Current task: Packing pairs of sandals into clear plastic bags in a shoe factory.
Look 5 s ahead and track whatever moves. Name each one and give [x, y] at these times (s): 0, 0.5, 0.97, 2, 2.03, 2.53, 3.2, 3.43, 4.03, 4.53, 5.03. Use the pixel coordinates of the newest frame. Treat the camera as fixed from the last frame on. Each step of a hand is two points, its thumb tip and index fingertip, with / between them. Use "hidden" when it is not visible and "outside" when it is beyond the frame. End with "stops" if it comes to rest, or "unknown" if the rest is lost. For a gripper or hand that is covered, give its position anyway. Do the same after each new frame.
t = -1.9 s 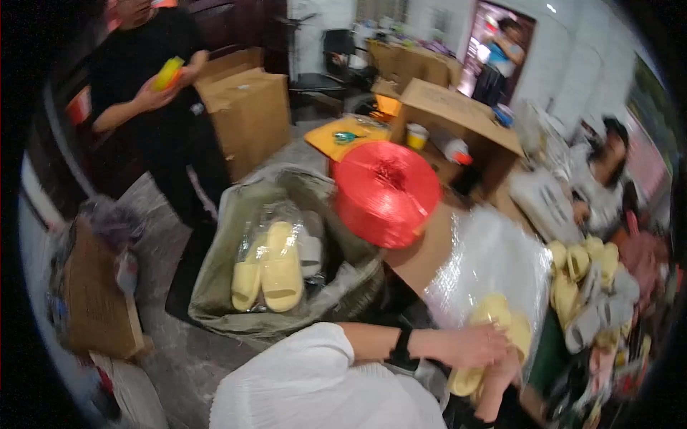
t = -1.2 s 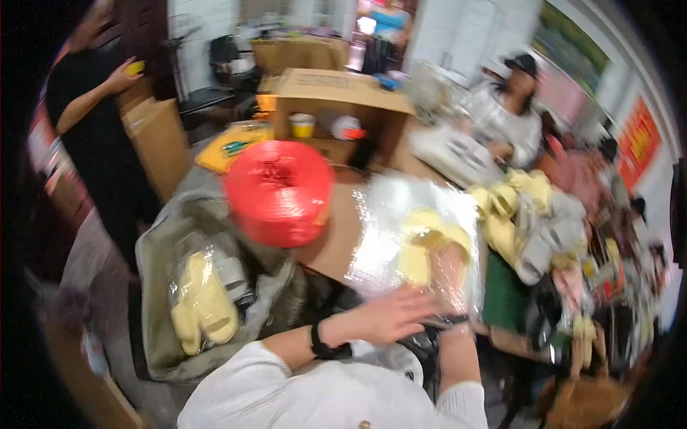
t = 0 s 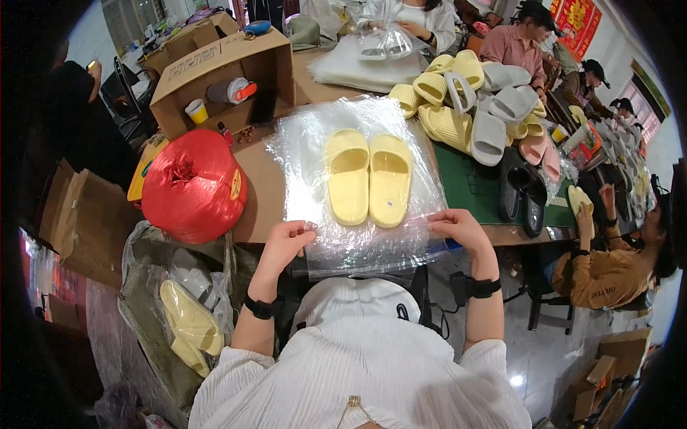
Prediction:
pair of yellow sandals: [368, 179] [373, 172] [371, 179] [348, 166] [331, 169] [136, 297] [200, 271] [185, 293] hidden hidden hidden
clear plastic bag: [368, 182] [371, 172] [367, 177] [335, 171] [315, 175] [134, 297] [198, 274] [184, 293] hidden hidden hidden
green woven sack: [182, 313] [182, 313] [182, 313] [182, 313] [182, 313] [182, 313] [183, 305] [175, 288] [204, 301] [188, 289] [195, 298]
left hand: [312, 235]/[316, 234] [304, 210]/[310, 208] [326, 215]/[318, 209] [348, 239]/[346, 213] [338, 242]/[339, 218] [156, 318]/[147, 301] [202, 276]/[203, 284] [201, 326]/[183, 298] unknown
right hand: [433, 224]/[430, 222] [452, 194]/[450, 193] [421, 206]/[429, 199] [393, 238]/[408, 202] [391, 240]/[403, 202] [391, 216]/[391, 209] [265, 264]/[266, 266] [242, 278]/[231, 281] [259, 290]/[256, 285] [237, 315]/[222, 315] [258, 291]/[257, 282]

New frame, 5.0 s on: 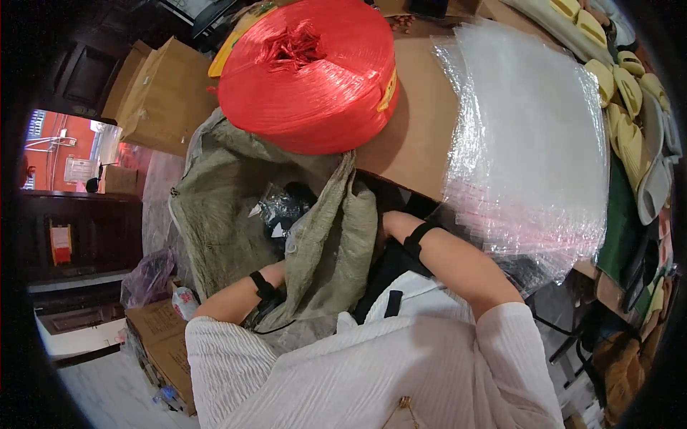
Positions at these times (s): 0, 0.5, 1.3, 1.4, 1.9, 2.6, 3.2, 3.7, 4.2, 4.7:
pair of black sandals: [642, 270] [642, 270] [642, 270] [642, 270] [642, 270] [642, 270] [636, 247] [630, 264] [555, 177] [576, 205]
green woven sack: [274, 225] [275, 219] [275, 226] [273, 225] [269, 228] [260, 245] stops
right hand: [357, 223]/[357, 207] [363, 208]/[352, 206] [391, 229]/[388, 223] [395, 237]/[397, 226] [382, 286]/[376, 250] [551, 217]/[568, 196] [642, 241]/[646, 254] [637, 268]/[642, 267] [551, 174]/[563, 178] [578, 207]/[582, 215]

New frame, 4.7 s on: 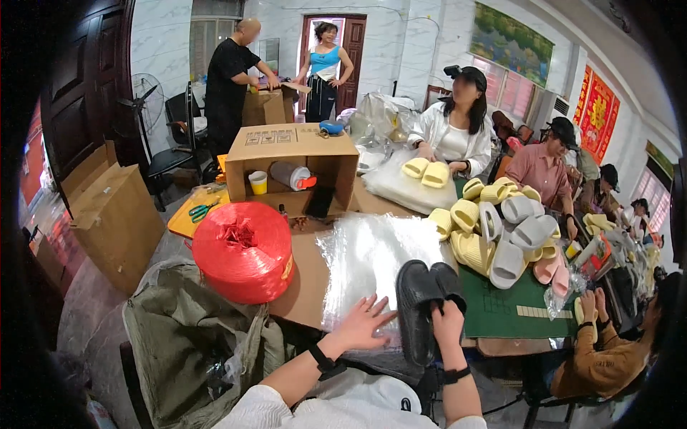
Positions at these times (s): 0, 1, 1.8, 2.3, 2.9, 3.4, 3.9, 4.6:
pair of black sandals: [429, 306] [426, 352] [405, 280] [400, 287] stops
clear plastic bag: [381, 273] [392, 276] [400, 279] [398, 282] [396, 286] [396, 288] [399, 282] [397, 280]
left hand: [387, 339]/[392, 310] [396, 301]/[400, 294] [411, 332]/[432, 323] [350, 329]/[351, 298] [338, 324]/[352, 310] [354, 361]/[357, 319] [351, 302]/[353, 317] [360, 302]/[352, 301]
right hand: [434, 307]/[442, 310] [435, 361]/[445, 358] [402, 285]/[411, 288] [409, 343]/[411, 329] [445, 342]/[438, 338] [447, 343]/[446, 336] [445, 318]/[449, 321] [413, 319]/[426, 312]

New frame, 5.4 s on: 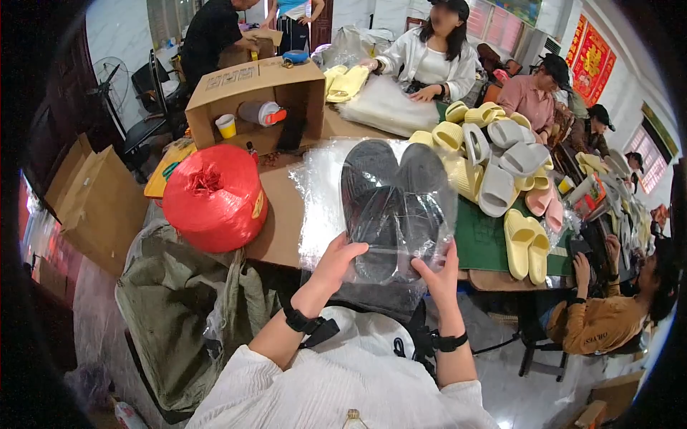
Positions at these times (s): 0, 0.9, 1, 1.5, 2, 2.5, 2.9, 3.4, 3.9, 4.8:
pair of black sandals: [397, 209] [186, 222] [178, 225] [154, 299] [215, 303] hidden hidden hidden hidden hidden
clear plastic bag: [395, 209] [192, 218] [183, 221] [158, 299] [216, 303] hidden hidden hidden hidden hidden
pair of yellow sandals: [527, 246] [527, 246] [527, 246] [527, 246] [527, 246] [527, 246] [530, 245] [516, 250] [499, 270] [461, 282]
left hand: [365, 246]/[368, 231] [254, 256]/[240, 246] [237, 253]/[226, 244] [177, 311]/[175, 308] [222, 322]/[225, 323] [196, 279]/[184, 272] [356, 305]/[359, 267] [369, 271]/[372, 241] [374, 271]/[373, 243] [367, 298]/[379, 259]
right hand: [415, 262]/[445, 240] [423, 258]/[425, 246] [421, 259]/[424, 248] [417, 261]/[420, 255] [418, 269]/[421, 262] [400, 274]/[406, 263] [508, 247]/[522, 243] [514, 247]/[524, 248] [501, 275]/[505, 280] [465, 285]/[471, 272]

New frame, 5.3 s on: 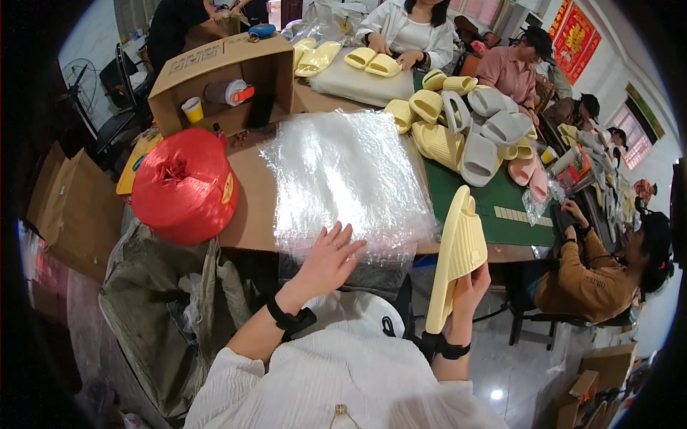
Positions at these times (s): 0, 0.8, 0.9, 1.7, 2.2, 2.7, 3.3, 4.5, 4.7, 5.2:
pair of yellow sandals: [458, 255] [394, 276] [394, 275] [365, 236] [349, 173] [361, 186] [358, 181] [358, 181] [358, 184] [361, 191]
clear plastic bag: [351, 182] [350, 183] [350, 182] [366, 199] [360, 190] stops
left hand: [354, 259]/[360, 240] [354, 226]/[358, 220] [357, 223]/[362, 218] [368, 266]/[395, 255] [346, 257]/[375, 243] [324, 252]/[348, 235] [321, 252]/[343, 238] [293, 234]/[294, 235] [293, 231]/[295, 230] [298, 233]/[299, 228]
right hand: [462, 258]/[469, 244] [417, 283]/[417, 262] [415, 287]/[413, 269] [364, 245]/[367, 236] [350, 176]/[352, 172] [371, 244]/[373, 218] [365, 237]/[369, 230] [423, 222]/[421, 224] [429, 219]/[425, 219] [433, 217]/[427, 212]

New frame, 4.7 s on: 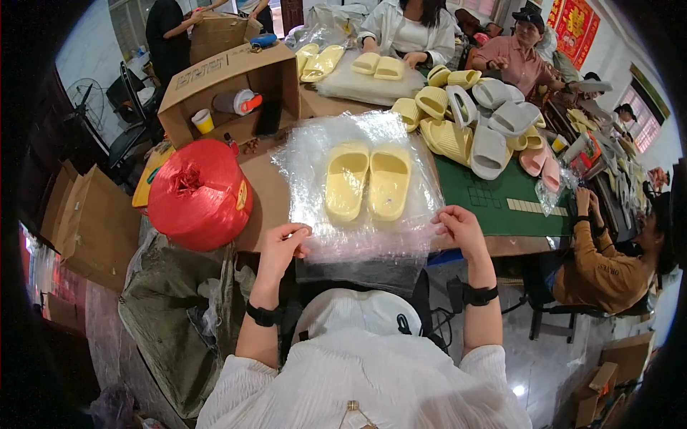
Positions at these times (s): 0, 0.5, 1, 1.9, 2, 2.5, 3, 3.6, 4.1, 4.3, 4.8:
pair of yellow sandals: [368, 182] [372, 190] [376, 189] [371, 174] [347, 169] [100, 247] [199, 308] [205, 288] hidden hidden hidden
clear plastic bag: [368, 187] [370, 185] [372, 183] [368, 176] [345, 173] [100, 251] [201, 308] [204, 288] hidden hidden hidden
left hand: [307, 232]/[309, 231] [311, 233]/[313, 228] [338, 212]/[326, 204] [359, 240]/[354, 215] [346, 233]/[334, 212] [135, 257]/[125, 266] [205, 317]/[209, 315] [206, 306]/[209, 308] [321, 258]/[314, 229] [360, 229]/[357, 199] [367, 231]/[361, 205]
right hand: [442, 214]/[438, 214] [445, 212]/[439, 207] [402, 220]/[410, 207] [385, 243]/[406, 208] [395, 239]/[413, 200] [426, 210]/[437, 195] [426, 215]/[436, 201] [410, 218]/[422, 202] [413, 221]/[426, 208] [421, 210]/[430, 200] [466, 143]/[479, 126]

